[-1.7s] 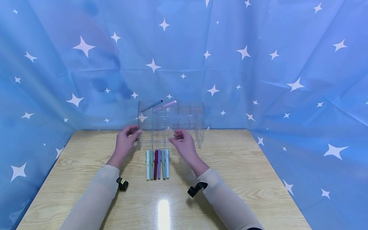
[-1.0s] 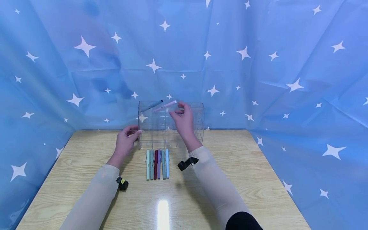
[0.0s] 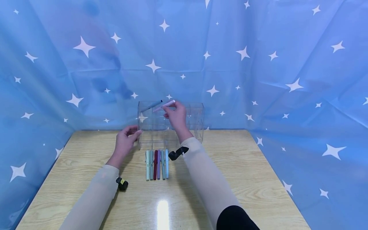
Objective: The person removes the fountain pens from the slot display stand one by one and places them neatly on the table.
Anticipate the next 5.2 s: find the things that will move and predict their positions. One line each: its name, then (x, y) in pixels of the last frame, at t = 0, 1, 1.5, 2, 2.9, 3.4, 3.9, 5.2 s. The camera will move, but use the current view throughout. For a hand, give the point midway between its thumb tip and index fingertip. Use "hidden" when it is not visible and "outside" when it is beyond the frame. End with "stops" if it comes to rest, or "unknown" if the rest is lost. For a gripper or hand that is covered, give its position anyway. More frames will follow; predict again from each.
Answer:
light pink fountain pen: (164, 106) (169, 101) (177, 97) (176, 101) (177, 114) (179, 125) (179, 134) (175, 155)
right hand: (168, 105) (174, 98) (181, 94) (181, 97) (181, 111) (182, 121) (183, 131) (178, 151)

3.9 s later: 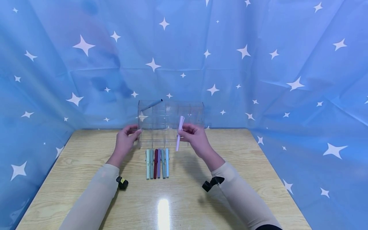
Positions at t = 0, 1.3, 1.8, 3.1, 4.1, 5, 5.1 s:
light pink fountain pen: (179, 134) (175, 154) (174, 159) (171, 162) stops
right hand: (183, 130) (179, 150) (177, 156) (175, 157) (178, 157) (179, 153) (179, 151)

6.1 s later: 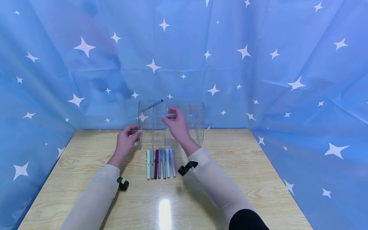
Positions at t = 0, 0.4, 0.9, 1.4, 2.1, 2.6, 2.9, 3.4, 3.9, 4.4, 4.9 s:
steel blue fountain pen: (152, 105) (152, 105) (152, 105) (152, 106) (151, 105) (152, 102) (156, 100) (162, 97) (165, 111) (167, 124) (171, 132)
right hand: (169, 112) (167, 104) (163, 101) (158, 103) (156, 103) (157, 100) (161, 98) (166, 95) (168, 109) (169, 121) (173, 128)

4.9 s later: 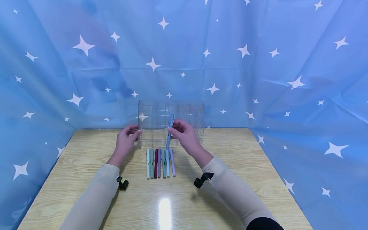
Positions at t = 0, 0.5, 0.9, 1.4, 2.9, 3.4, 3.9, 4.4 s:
steel blue fountain pen: (170, 132) (173, 138) (175, 146) (178, 155) (176, 161) stops
right hand: (172, 127) (175, 133) (178, 141) (179, 150) (179, 156) stops

